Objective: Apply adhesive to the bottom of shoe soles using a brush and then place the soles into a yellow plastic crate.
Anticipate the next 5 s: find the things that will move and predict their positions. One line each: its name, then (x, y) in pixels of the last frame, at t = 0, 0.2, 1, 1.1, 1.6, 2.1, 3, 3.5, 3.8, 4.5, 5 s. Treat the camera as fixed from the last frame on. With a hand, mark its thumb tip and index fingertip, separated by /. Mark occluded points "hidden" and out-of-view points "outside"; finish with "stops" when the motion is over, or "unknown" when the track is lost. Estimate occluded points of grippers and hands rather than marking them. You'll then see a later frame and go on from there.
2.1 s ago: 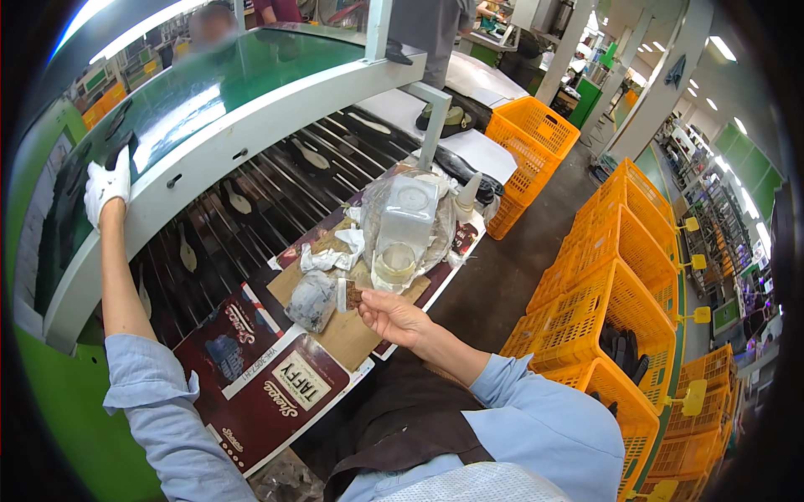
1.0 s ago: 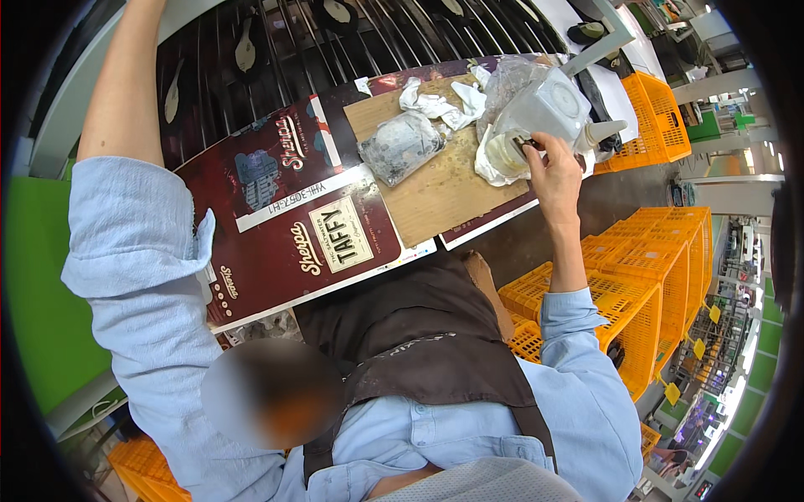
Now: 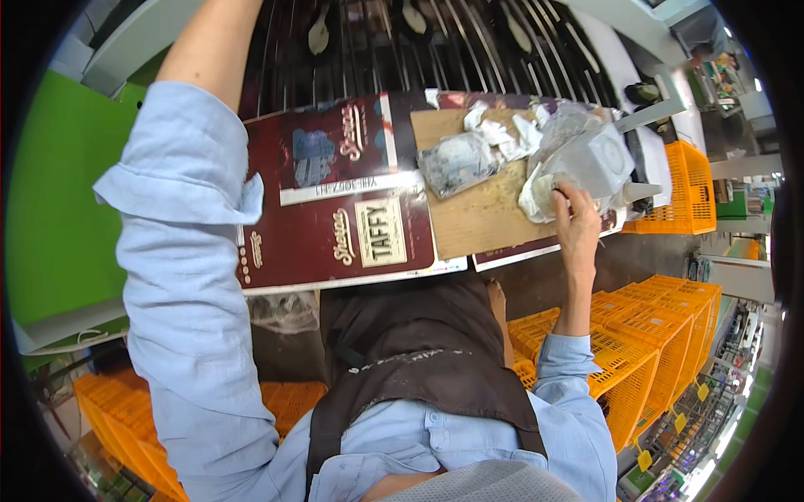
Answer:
green shoe last with black upper: hidden hidden hidden hidden hidden hidden (368, 38) (381, 27) hidden hidden hidden
right hand: (557, 195)/(562, 186) (558, 203)/(563, 190) (489, 304)/(492, 291) (503, 316)/(506, 303) (527, 271)/(517, 272) (495, 266)/(485, 272) (456, 223)/(447, 226) (469, 222)/(459, 222) (502, 280)/(498, 281) (566, 325)/(566, 319) (612, 403)/(614, 401)

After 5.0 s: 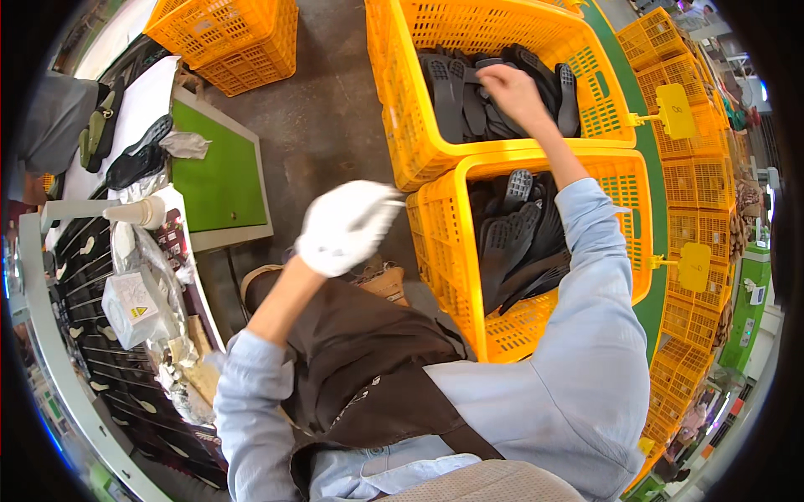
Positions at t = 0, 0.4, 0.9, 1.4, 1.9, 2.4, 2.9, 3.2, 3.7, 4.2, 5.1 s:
stack of black soles: (567, 100) (569, 110) (568, 112) (570, 115) (582, 100) (597, 109) (558, 91) (554, 92) (570, 85) (554, 92) (566, 26)
left hand: (390, 212)/(390, 198) (507, 218)/(494, 217) (499, 224)/(495, 217) (493, 228)/(494, 215) (500, 223)/(492, 218) (498, 229)/(494, 218) (496, 230)/(494, 218) (495, 230)/(493, 218) (495, 229)/(493, 217) (494, 227)/(493, 215) (506, 218)/(494, 217)
right hand: (486, 81)/(483, 76) (569, 105)/(580, 111) (557, 97)/(576, 110) (565, 102)/(577, 109) (576, 79)/(587, 85) (591, 87)/(598, 91) (544, 74)/(548, 62) (540, 75)/(550, 57) (559, 71)/(573, 66) (543, 80)/(552, 64) (555, 29)/(570, 13)

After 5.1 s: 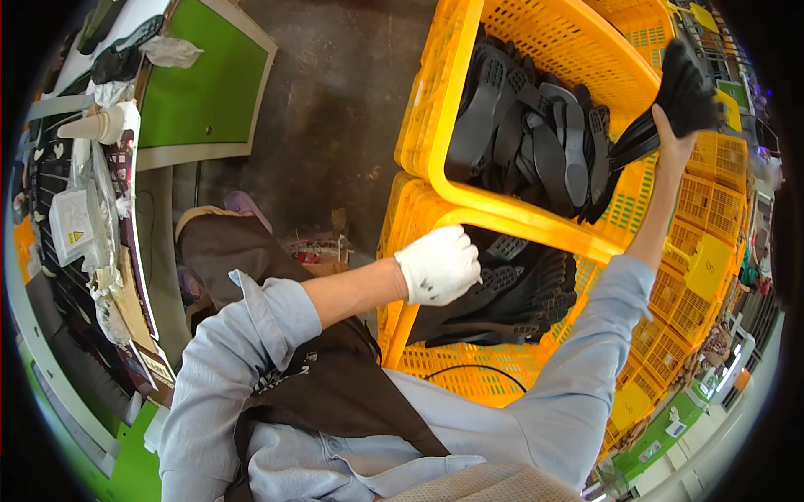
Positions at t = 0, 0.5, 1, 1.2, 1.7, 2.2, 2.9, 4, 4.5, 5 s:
stack of black soles: (666, 110) (599, 154) (602, 156) (594, 159) (593, 146) (591, 147) (557, 136) (590, 141) (558, 143) (558, 140)
left hand: (471, 282)/(457, 276) (468, 285)/(456, 280) (470, 282)/(458, 276) (468, 281)/(455, 274) (468, 273)/(455, 266) (470, 274)/(457, 268) (461, 277)/(461, 272) (476, 273)/(463, 266) (463, 288)/(464, 278) (222, 280)/(228, 271)
right hand: (652, 104)/(677, 99) (592, 144)/(616, 133) (593, 148)/(614, 135) (584, 152)/(608, 138) (583, 147)/(609, 134) (582, 144)/(601, 129) (562, 137)/(575, 131) (580, 158)/(612, 141) (537, 174)/(573, 161) (545, 166)/(589, 157)

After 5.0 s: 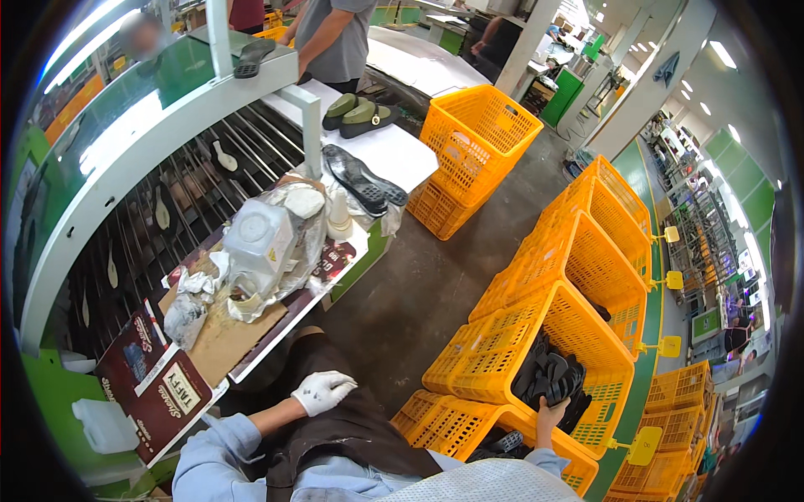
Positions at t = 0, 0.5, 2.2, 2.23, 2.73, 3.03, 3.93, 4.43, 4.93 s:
stack of black soles: (554, 383) (519, 312) (154, 368) (152, 366) (92, 377) (133, 381) (140, 377) (154, 375) (151, 378)
left hand: (354, 389)/(355, 386) (381, 414)/(387, 394) (150, 379)/(141, 384) (150, 378)/(141, 385) (100, 385)/(93, 379) (140, 390)/(122, 388) (130, 378)/(135, 378) (138, 370)/(151, 371) (139, 382)/(119, 381)
right hand: (543, 397)/(569, 392) (519, 340)/(533, 319) (217, 418)/(209, 414) (215, 420)/(207, 415) (209, 403)/(204, 400) (210, 408)/(205, 406) (224, 338)/(219, 332) (249, 293)/(249, 279) (249, 290)/(250, 282)

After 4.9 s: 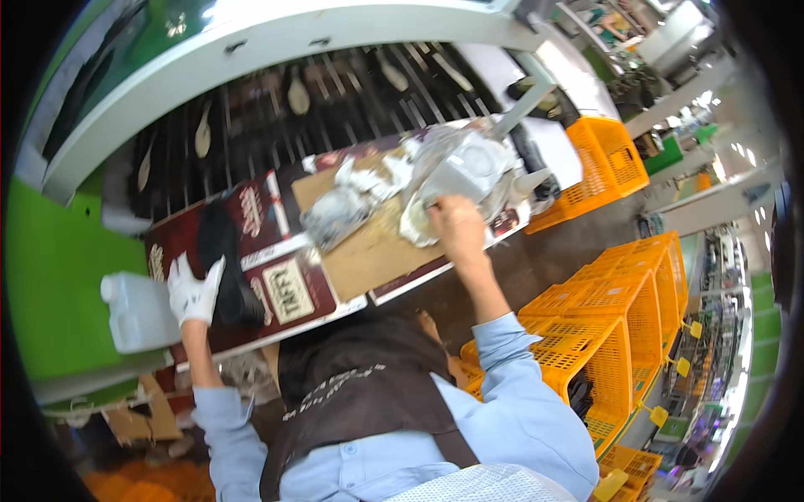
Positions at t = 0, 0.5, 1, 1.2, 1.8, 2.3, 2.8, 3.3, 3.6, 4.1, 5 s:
small glue brush: (431, 206) (433, 203) (431, 204) (435, 206) (440, 208) (453, 205) (451, 201) (342, 198) (334, 253) (364, 178) (332, 195)
single black sole: hidden hidden hidden hidden (196, 259) (207, 231) (329, 250) (336, 254) (334, 254) (336, 255) (322, 261)
left hand: (218, 264)/(182, 255) (247, 288)/(209, 272) (239, 295)/(211, 282) (227, 291)/(200, 274) (178, 298)/(190, 284) (224, 303)/(220, 276) (343, 293)/(342, 280) (353, 303)/(354, 282) (350, 301)/(351, 282) (350, 304)/(351, 284) (331, 312)/(338, 289)
right hand: (433, 212)/(439, 205) (433, 211)/(440, 205) (430, 212)/(438, 206) (433, 212)/(440, 206) (439, 214)/(443, 202) (456, 211)/(460, 201) (460, 207)/(462, 196) (361, 202)/(357, 188) (350, 238)/(346, 226) (368, 181)/(368, 171) (334, 168)/(330, 160)

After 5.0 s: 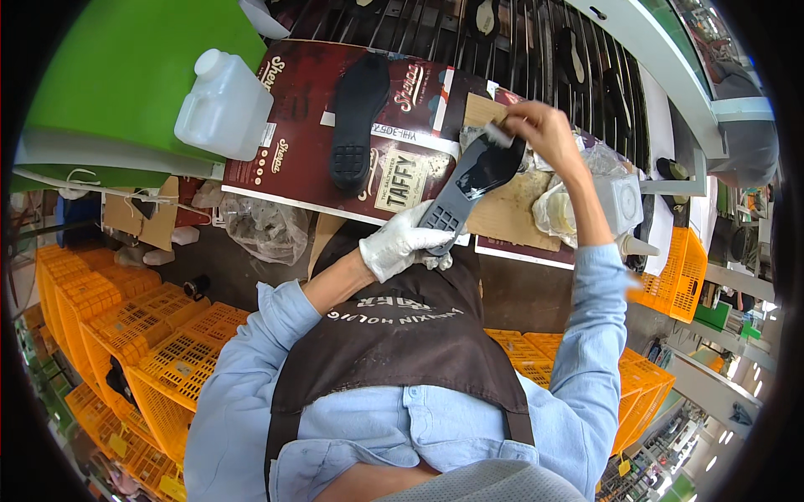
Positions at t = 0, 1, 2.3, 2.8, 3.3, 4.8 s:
small glue brush: (500, 132) (445, 188) (464, 221) (480, 233) (455, 254) (543, 152)
single black sole: (470, 183) (449, 199) (470, 181) (479, 183) (484, 181) (494, 179)
left hand: (452, 235)/(459, 217) (452, 242)/(452, 212) (409, 181)/(461, 188) (421, 175)/(483, 195) (426, 171)/(484, 195) (451, 202)/(474, 191)
right hand: (520, 112)/(519, 103) (463, 162)/(455, 149) (488, 237)/(486, 220) (489, 251)/(492, 229) (478, 251)/(480, 234) (554, 144)/(559, 136)

